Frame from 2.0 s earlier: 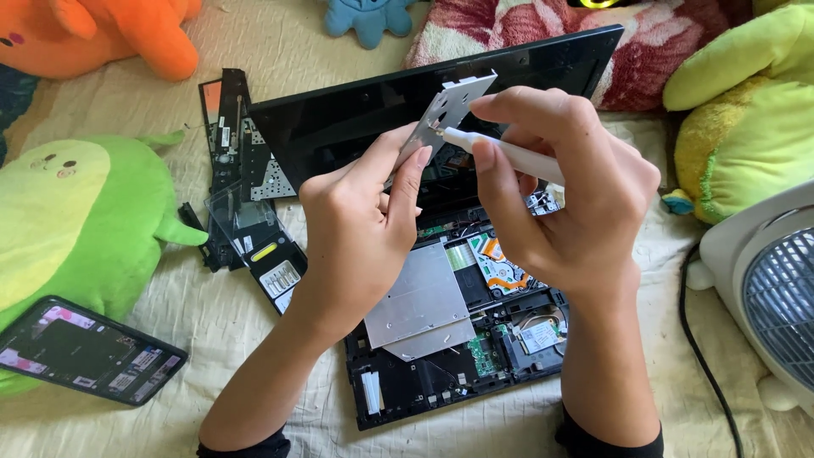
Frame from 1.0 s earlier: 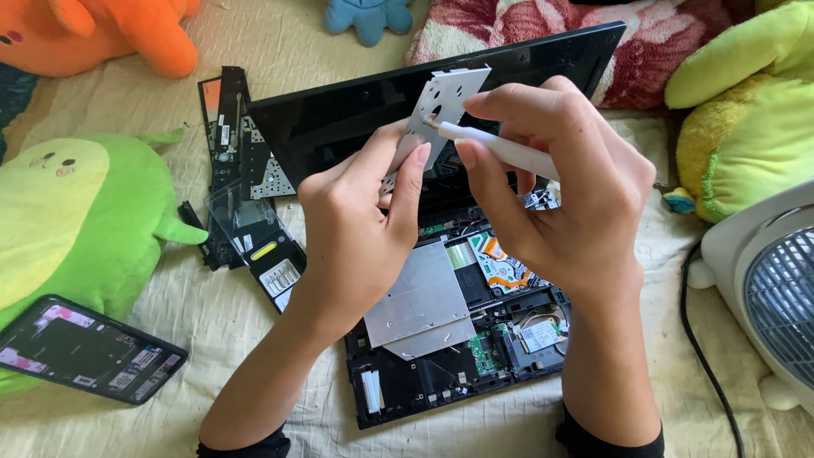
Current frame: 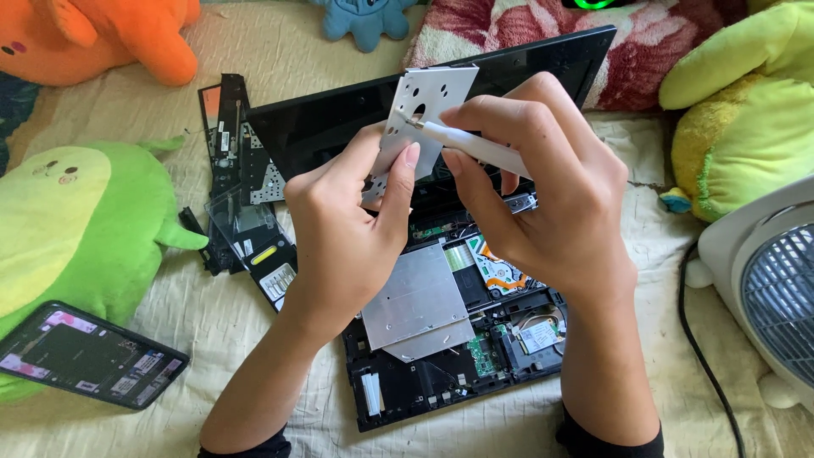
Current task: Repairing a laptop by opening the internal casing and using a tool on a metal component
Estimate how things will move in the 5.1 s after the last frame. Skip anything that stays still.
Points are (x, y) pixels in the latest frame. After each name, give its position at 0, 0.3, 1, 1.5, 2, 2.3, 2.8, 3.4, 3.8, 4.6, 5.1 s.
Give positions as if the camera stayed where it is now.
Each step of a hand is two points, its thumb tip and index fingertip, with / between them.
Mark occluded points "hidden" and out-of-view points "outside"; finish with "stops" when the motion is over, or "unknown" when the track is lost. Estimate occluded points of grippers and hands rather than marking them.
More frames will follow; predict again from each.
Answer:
perforated silver metal plate: (421, 126) (417, 124) (416, 124) (414, 124) (406, 121) (398, 118) (381, 115) (372, 110) (363, 105) (392, 115) (394, 115)
white precision screwdriver: (481, 148) (477, 149) (476, 150) (477, 150) (478, 148) (476, 147) (489, 133) (495, 129) (492, 129) (501, 140) (506, 126)
left hand: (408, 149)/(409, 138) (404, 147)/(407, 135) (402, 146)/(406, 128) (400, 145)/(404, 127) (394, 142)/(401, 128) (386, 140)/(392, 124) (373, 136)/(374, 136) (364, 138)/(369, 131) (357, 135)/(356, 145) (385, 146)/(390, 136) (388, 144)/(390, 145)
right hand: (453, 141)/(453, 121) (451, 144)/(445, 130) (450, 144)/(444, 130) (450, 144)/(444, 130) (453, 140)/(450, 126) (450, 142)/(447, 125) (465, 125)/(462, 111) (470, 120)/(469, 109) (466, 120)/(462, 112) (484, 115)/(473, 109) (480, 113)/(475, 97)

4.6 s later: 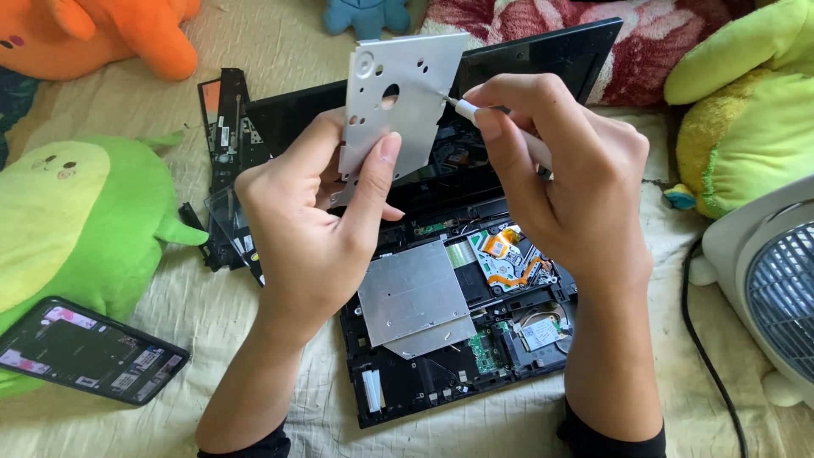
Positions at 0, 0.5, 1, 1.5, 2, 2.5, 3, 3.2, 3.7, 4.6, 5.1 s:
perforated silver metal plate: (396, 109) (397, 109) (403, 108) (440, 130) (443, 132) (442, 134) (436, 129) (428, 121) (422, 111) (434, 105) (441, 94)
white precision screwdriver: (506, 135) (512, 121) (504, 156) (494, 153) (483, 155) (473, 153) (465, 156) (466, 154) (459, 157) (460, 146) (482, 143)
left hand: (389, 140)/(393, 131) (391, 139)/(393, 139) (396, 129)/(402, 115) (432, 150)/(436, 137) (434, 153)/(433, 128) (435, 154)/(398, 76) (419, 149)/(412, 103) (411, 144)/(408, 98) (403, 141)/(399, 102) (443, 163)/(412, 72) (453, 195)/(431, 69)
right hand: (490, 109)/(478, 103) (485, 107)/(480, 90) (496, 125)/(477, 124) (500, 128)/(474, 123) (482, 136)/(455, 131) (467, 135)/(445, 130) (455, 140)/(437, 129) (458, 138)/(438, 122) (464, 146)/(440, 128) (463, 132)/(445, 120) (483, 121)/(467, 108)

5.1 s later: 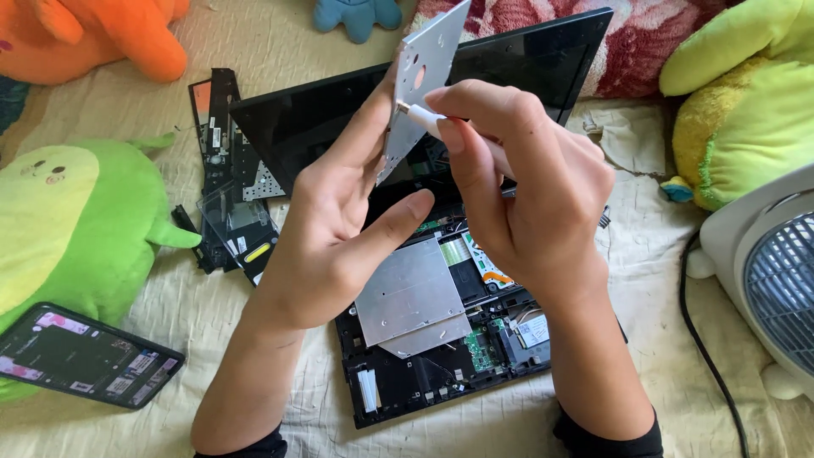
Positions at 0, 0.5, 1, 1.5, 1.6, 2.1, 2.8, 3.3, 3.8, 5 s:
perforated silver metal plate: (418, 89) (409, 131) (403, 143) (392, 173) (393, 167) (373, 206) (365, 187) (364, 168) (388, 183) (371, 260)
white precision screwdriver: (462, 139) (469, 139) (474, 151) (476, 162) (477, 164) (457, 167) (441, 152) (441, 155) (474, 153) (453, 152)
left hand: (433, 193)/(409, 63) (359, 132)/(399, 87) (360, 134)/(372, 102) (378, 135)/(383, 146) (377, 143)/(380, 171) (363, 131)/(335, 205) (343, 128)/(329, 201) (336, 141)/(341, 187) (357, 148)/(372, 125) (389, 276)/(366, 230)
right hand: (462, 117)/(446, 103) (470, 120)/(453, 104) (476, 131)/(458, 112) (480, 133)/(460, 118) (479, 130)/(456, 115) (446, 132)/(433, 118) (415, 155)/(414, 114) (444, 138)/(423, 118) (471, 140)/(463, 108) (430, 150)/(432, 145)

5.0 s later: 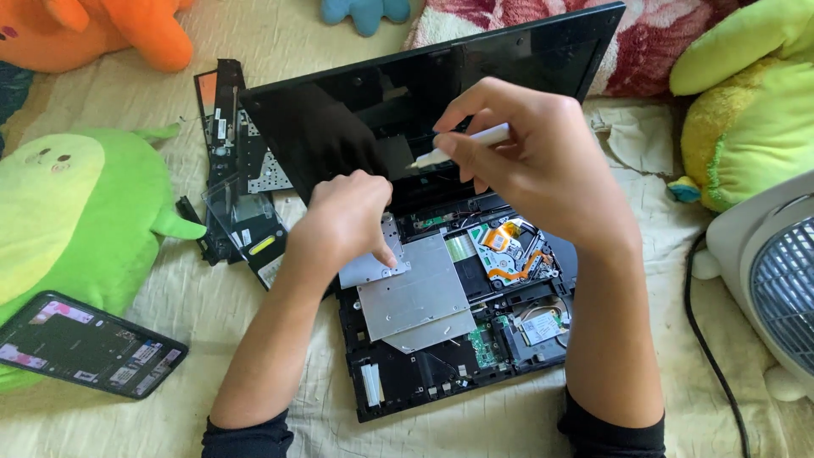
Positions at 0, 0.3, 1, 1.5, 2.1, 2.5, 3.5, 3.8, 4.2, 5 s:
perforated silver metal plate: (375, 254) (385, 259) (387, 263) (383, 272) (388, 270) (400, 271) (438, 168) (442, 166) (443, 167) (448, 147)
white precision screwdriver: (463, 145) (454, 169) (459, 172) (461, 169) (461, 170) (461, 171) (498, 125) (503, 118) (500, 129) (512, 122)
left hand: (393, 270)/(370, 224) (395, 280)/(390, 214) (411, 270)/(394, 220) (416, 258)/(386, 215) (399, 266)/(376, 219) (403, 263)/(371, 235) (427, 146)/(406, 173) (438, 184)/(438, 163) (445, 185)/(448, 151) (436, 166)/(455, 126)
right hand: (439, 142)/(442, 137) (428, 176)/(430, 165) (427, 180)/(430, 169) (429, 178)/(433, 161) (430, 179)/(431, 163) (429, 179)/(436, 168) (462, 111)/(461, 105) (477, 91)/(480, 102) (464, 111)/(460, 122) (485, 94)/(463, 91)

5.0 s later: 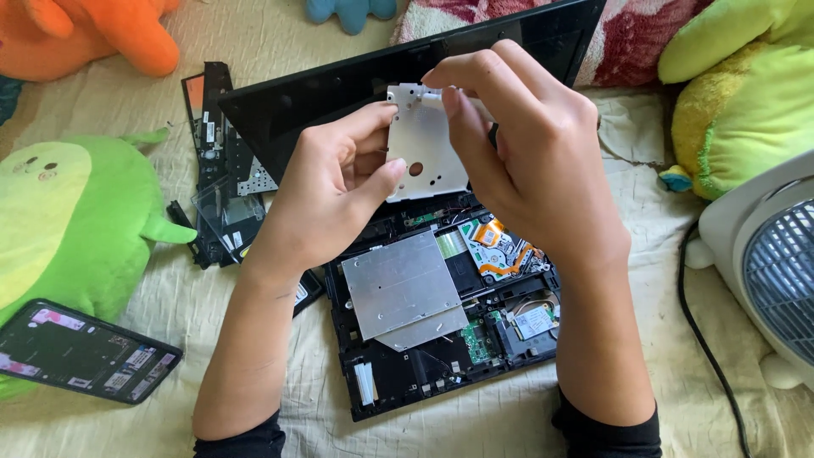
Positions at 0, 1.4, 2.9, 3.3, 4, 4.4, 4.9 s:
perforated silver metal plate: (425, 142) (392, 74) (384, 67) (389, 71) (405, 77) (397, 66) (352, 52)
white precision screwdriver: (483, 114) (461, 118) (448, 121) (439, 127) (435, 141) (431, 134) (429, 119)
left hand: (413, 162)/(432, 121) (357, 107)/(371, 76) (354, 110)/(355, 93) (357, 116)/(359, 109) (375, 116)/(367, 101) (370, 114)/(360, 98) (335, 91)/(332, 85)
right hand: (454, 87)/(433, 84) (452, 103)/(433, 95) (419, 112)/(421, 90) (420, 114)/(411, 100) (424, 130)/(410, 110) (407, 122)/(406, 97) (415, 116)/(398, 96)

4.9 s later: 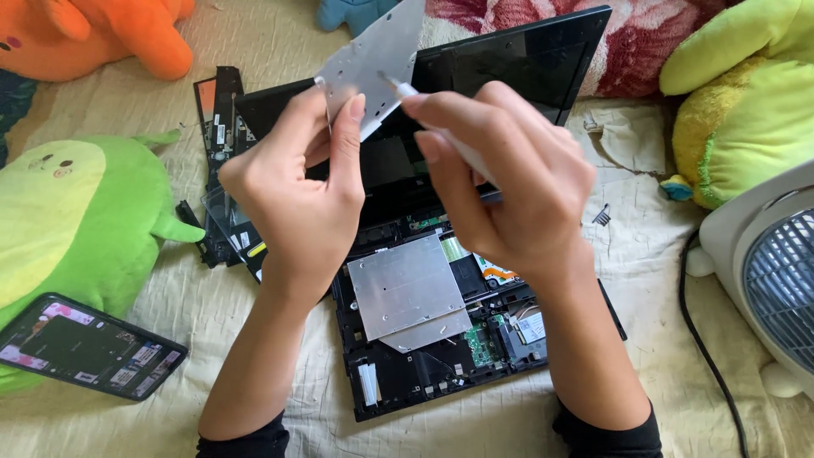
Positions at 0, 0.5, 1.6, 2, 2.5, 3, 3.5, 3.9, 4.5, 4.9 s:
perforated silver metal plate: (371, 64) (405, 85) (429, 99) (433, 94) (438, 85) (403, 77) (423, 81) (423, 72) (415, 78) (405, 80)
white precision screwdriver: (445, 129) (497, 108) (515, 107) (512, 118) (511, 124) (482, 148) (480, 154) (495, 143) (485, 133) (458, 155)
left hand: (354, 100)/(350, 94) (378, 114)/(373, 120) (401, 139)/(393, 143) (394, 136)/(395, 114) (394, 133)/(397, 107) (369, 122)/(365, 102) (384, 125)/(386, 99) (384, 122)/(391, 98) (387, 125)/(381, 100) (377, 116)/(375, 111)
right hand: (432, 125)/(417, 106) (480, 92)/(462, 83) (499, 94)/(493, 82) (484, 102)/(494, 90) (473, 94)/(471, 117) (452, 164)/(449, 132) (461, 165)/(450, 134) (462, 123)/(495, 90) (442, 127)/(477, 97) (421, 145)/(425, 140)

